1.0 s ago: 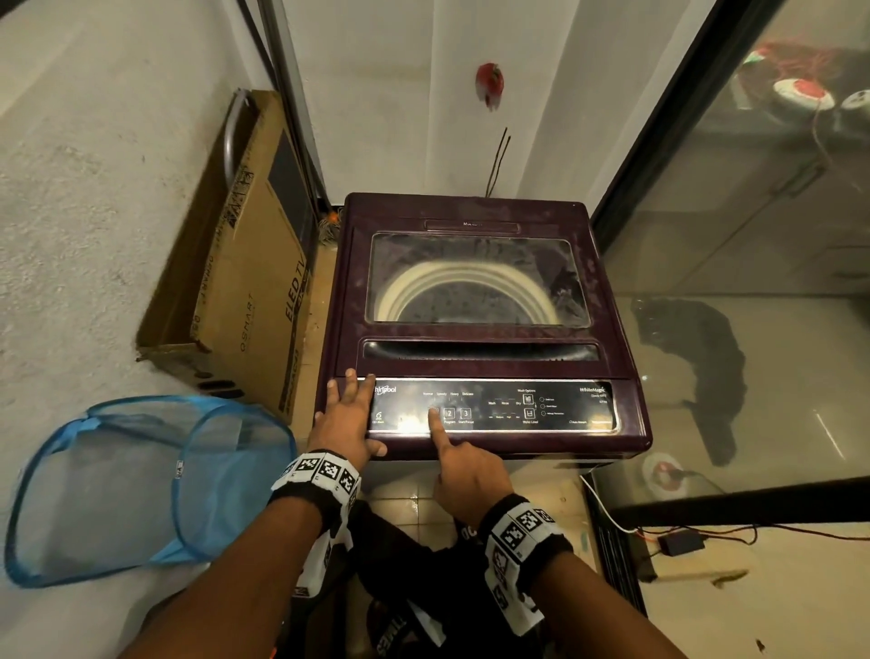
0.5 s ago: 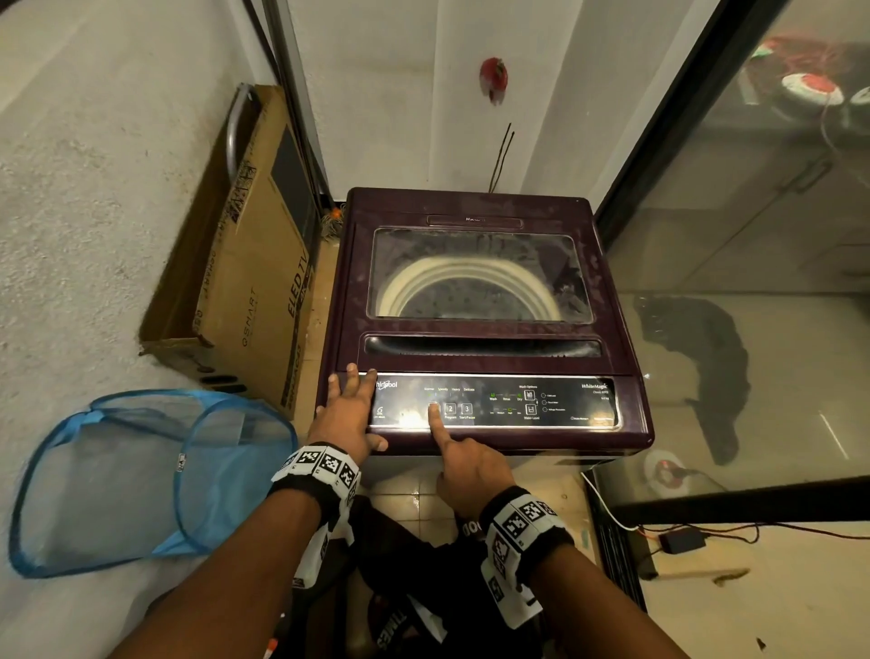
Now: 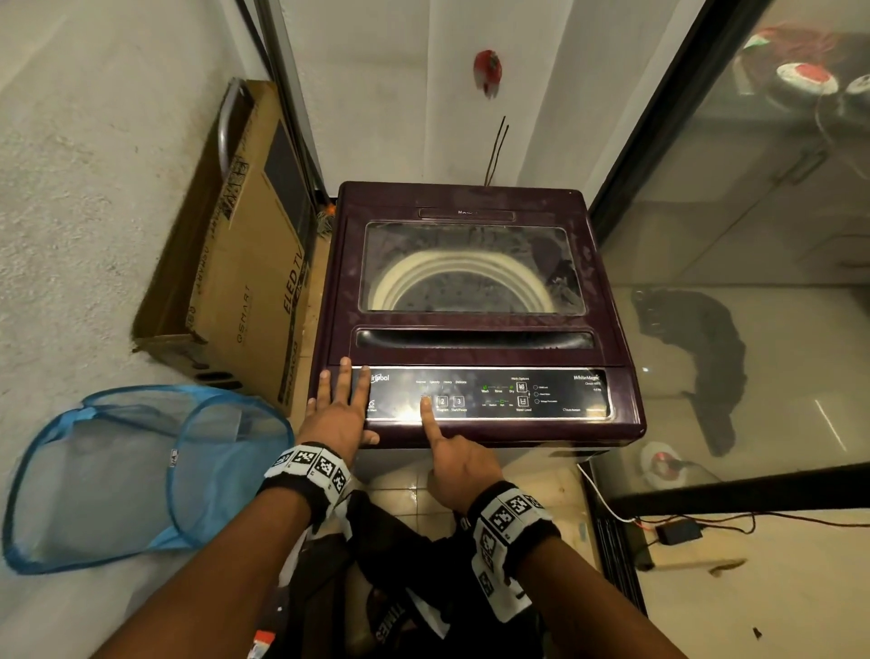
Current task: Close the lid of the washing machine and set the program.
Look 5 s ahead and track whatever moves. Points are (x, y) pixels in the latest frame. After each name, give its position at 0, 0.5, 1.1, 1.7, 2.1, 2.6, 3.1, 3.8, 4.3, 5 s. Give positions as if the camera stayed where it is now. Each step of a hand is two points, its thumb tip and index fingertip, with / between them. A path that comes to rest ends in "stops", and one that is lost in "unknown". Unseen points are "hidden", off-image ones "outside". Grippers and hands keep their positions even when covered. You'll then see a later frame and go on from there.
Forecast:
right hand: (438, 467)/(428, 393) (450, 476)/(436, 402) (460, 460)/(447, 390) (456, 457)/(444, 390) (465, 460)/(455, 390) (503, 457)/(506, 384) (458, 465)/(441, 397) (467, 472)/(450, 400) (470, 476)/(453, 406) (492, 465)/(487, 396)

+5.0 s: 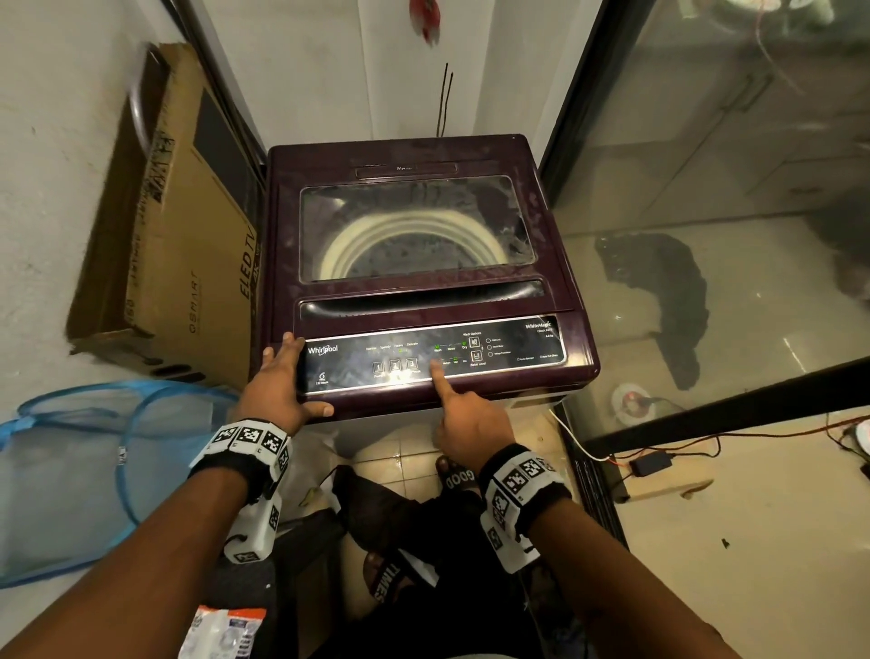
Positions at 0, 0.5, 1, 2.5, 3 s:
left hand: (331, 411)/(297, 337) (330, 411)/(297, 337) (331, 412)/(297, 338) (329, 412)/(295, 338) (325, 320)/(294, 272)
right hand: (447, 421)/(438, 354) (427, 417)/(411, 352) (435, 418)/(418, 350) (450, 420)/(439, 357) (451, 347)/(450, 344)

